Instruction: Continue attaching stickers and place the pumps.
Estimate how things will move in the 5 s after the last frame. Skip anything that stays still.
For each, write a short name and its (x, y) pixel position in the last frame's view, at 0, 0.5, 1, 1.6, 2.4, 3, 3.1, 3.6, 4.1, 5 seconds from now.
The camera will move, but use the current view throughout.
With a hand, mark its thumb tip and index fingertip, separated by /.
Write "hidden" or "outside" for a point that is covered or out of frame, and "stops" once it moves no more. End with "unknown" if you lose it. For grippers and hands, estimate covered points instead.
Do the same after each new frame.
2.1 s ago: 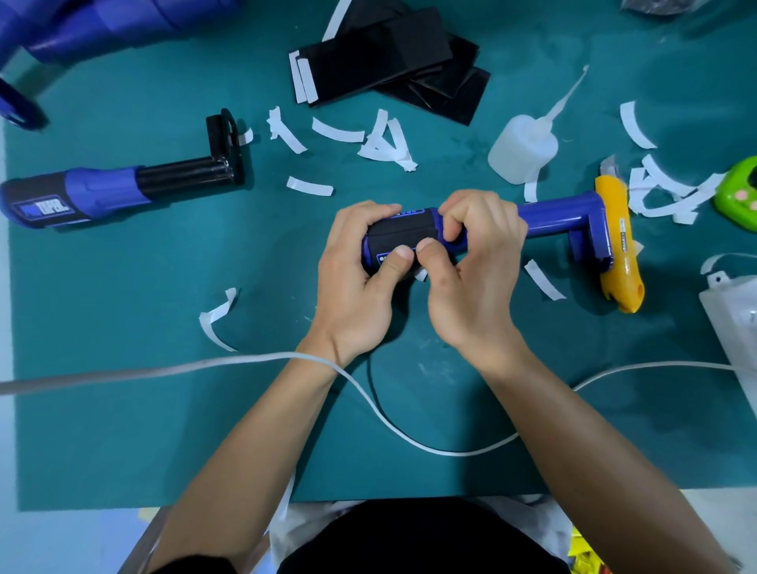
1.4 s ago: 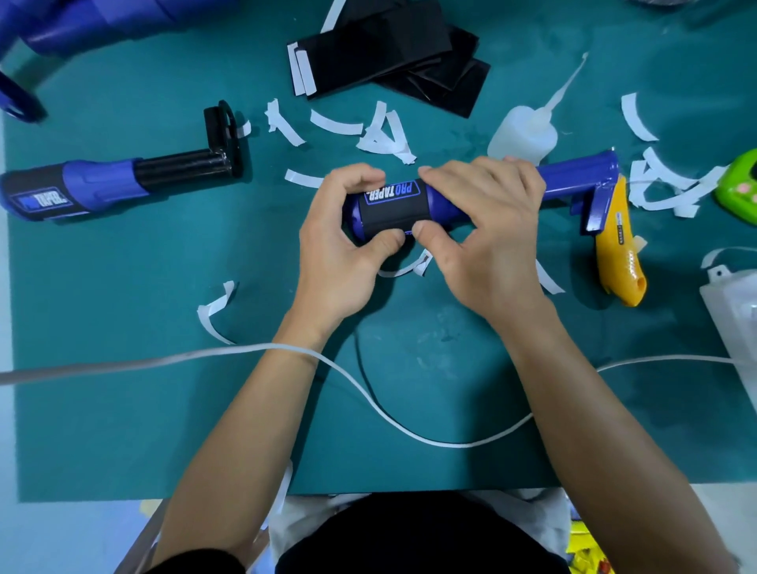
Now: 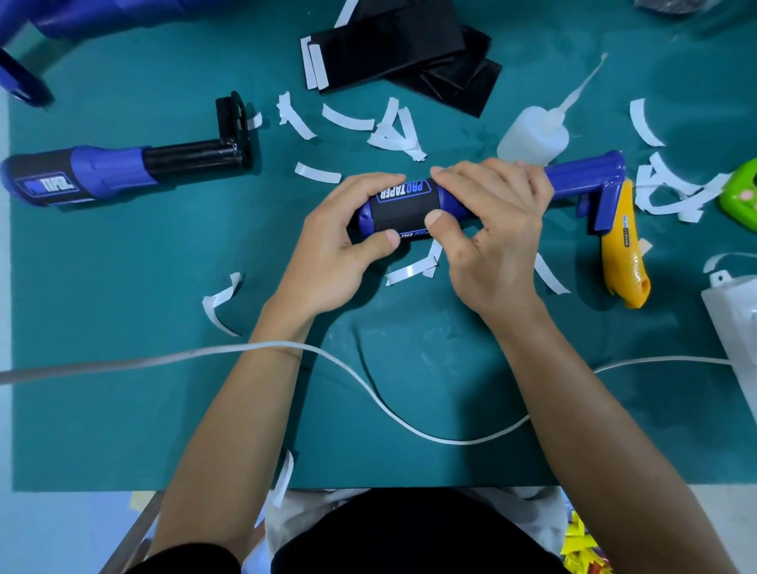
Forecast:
translucent glue bottle with long nozzle: (533, 137) (533, 137) (533, 137) (533, 137) (521, 176) (520, 184) (528, 174) (575, 150) (530, 148) (497, 213)
right hand: (438, 205)/(442, 175) (417, 203)/(443, 178) (442, 199)/(440, 175) (572, 152)/(602, 143) (498, 184)/(537, 140) (490, 201)/(531, 166) (511, 193)/(530, 155) (546, 161)/(547, 155) (483, 169)/(502, 161) (451, 211)/(467, 199)

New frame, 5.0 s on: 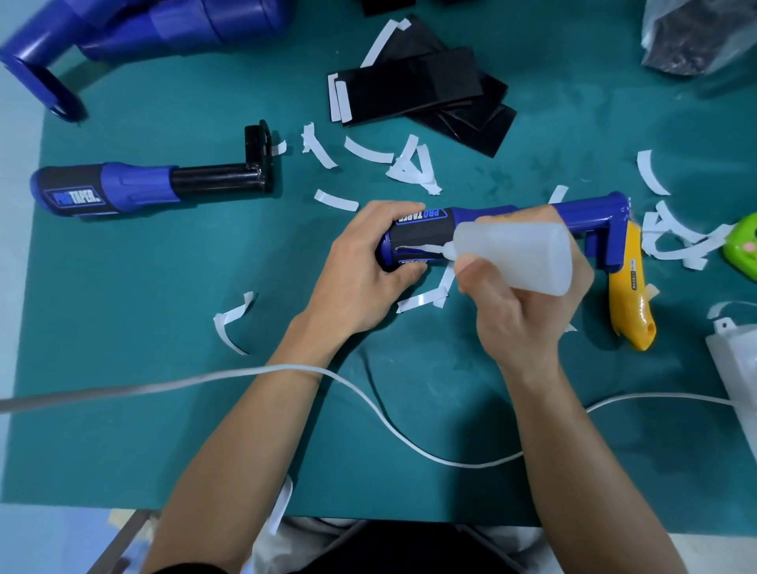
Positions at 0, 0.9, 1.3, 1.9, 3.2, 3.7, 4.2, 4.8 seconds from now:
translucent glue bottle with long nozzle: (512, 253) (505, 251) (503, 250) (508, 249) (499, 256) (501, 257) (500, 260) (500, 268)
right hand: (468, 248)/(485, 239) (461, 247)/(474, 241) (458, 248)/(469, 245) (461, 247)/(477, 245) (454, 255)/(463, 244) (454, 255)/(466, 242) (454, 256)/(462, 247) (455, 256)/(467, 254)

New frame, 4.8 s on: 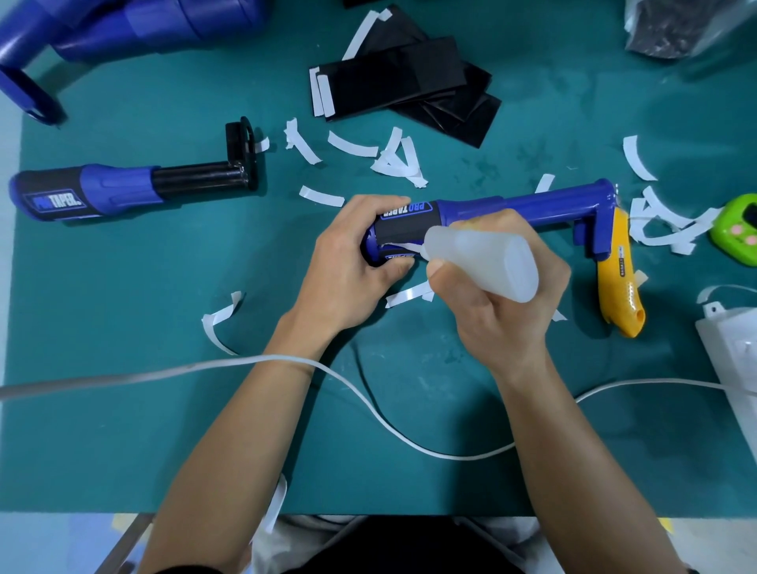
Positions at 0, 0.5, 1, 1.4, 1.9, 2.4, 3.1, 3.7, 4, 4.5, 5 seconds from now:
translucent glue bottle with long nozzle: (484, 259) (488, 258) (498, 258) (506, 258) (517, 257) (530, 254) (543, 251) (637, 172) (593, 110) (583, 101) (574, 93)
right hand: (439, 249)/(451, 247) (446, 248)/(459, 244) (456, 247)/(470, 246) (460, 248)/(481, 245) (473, 244)/(491, 245) (481, 243)/(505, 244) (497, 239)/(510, 244) (594, 179)/(594, 195) (573, 108)/(554, 127) unknown

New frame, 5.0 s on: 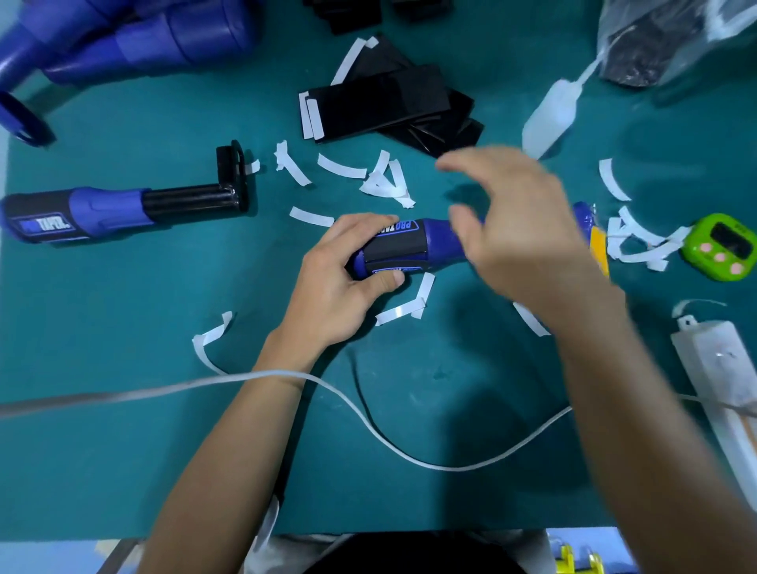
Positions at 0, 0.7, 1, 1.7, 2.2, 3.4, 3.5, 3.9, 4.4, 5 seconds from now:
left hand: (400, 277)/(397, 224) (402, 265)/(393, 222) (401, 257)/(388, 224) (397, 268)/(387, 227) (392, 260)/(391, 226) (393, 267)/(390, 234) (395, 263)/(391, 233) (385, 271)/(378, 223) (376, 267)/(381, 235) (376, 251)/(387, 233)
right hand: (462, 209)/(447, 165) (413, 262)/(435, 222) (412, 257)/(435, 222) (420, 256)/(435, 225) (422, 255)/(435, 228) (428, 244)/(433, 232) (425, 244)/(433, 230) (420, 244)/(431, 228) (420, 247)/(431, 230) (405, 242)/(427, 233)

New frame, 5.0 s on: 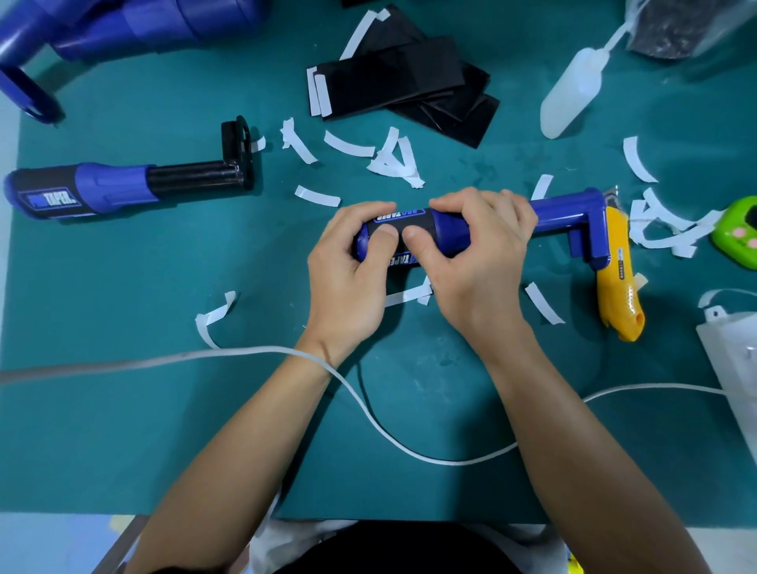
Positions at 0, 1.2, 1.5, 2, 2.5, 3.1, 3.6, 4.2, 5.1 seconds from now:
blue pump with blue shaft and black sticker: (479, 225) (477, 225) (476, 224) (484, 225) (490, 223) (466, 234) (467, 235) (465, 236) (458, 242)
left hand: (384, 230)/(396, 212) (366, 224)/(391, 211) (361, 217)/(384, 207) (399, 267)/(395, 206) (400, 253)/(375, 185) (380, 225)/(353, 192) (377, 223)/(355, 191) (348, 215)/(348, 181) (394, 229)/(350, 169)
right hand: (415, 221)/(438, 212) (444, 209)/(439, 210) (449, 207)/(437, 203) (495, 249)/(462, 199) (505, 235)/(469, 192) (476, 247)/(442, 199) (478, 251)/(445, 200) (476, 251)/(449, 197) (462, 248)/(438, 203)

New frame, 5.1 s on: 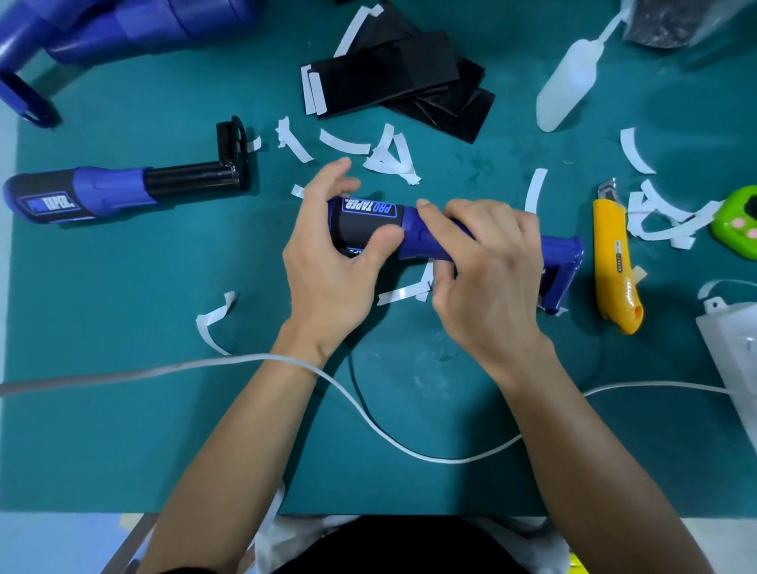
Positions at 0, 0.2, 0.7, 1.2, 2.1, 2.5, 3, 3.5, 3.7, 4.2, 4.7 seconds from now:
left hand: (390, 226)/(344, 168) (341, 209)/(336, 176) (353, 210)/(334, 168) (370, 218)/(355, 175) (391, 246)/(366, 175) (385, 250)/(370, 176) (383, 253)/(362, 175) (386, 256)/(377, 174) (387, 254)/(380, 179) (394, 260)/(388, 192) (392, 259)/(388, 191)
right hand: (458, 245)/(434, 200) (460, 246)/(435, 199) (455, 251)/(427, 204) (459, 249)/(434, 203) (463, 243)/(441, 197) (464, 251)/(437, 202) (467, 252)/(433, 207) (466, 251)/(427, 216) (465, 252)/(429, 213) (467, 255)/(437, 209) (465, 260)/(436, 211)

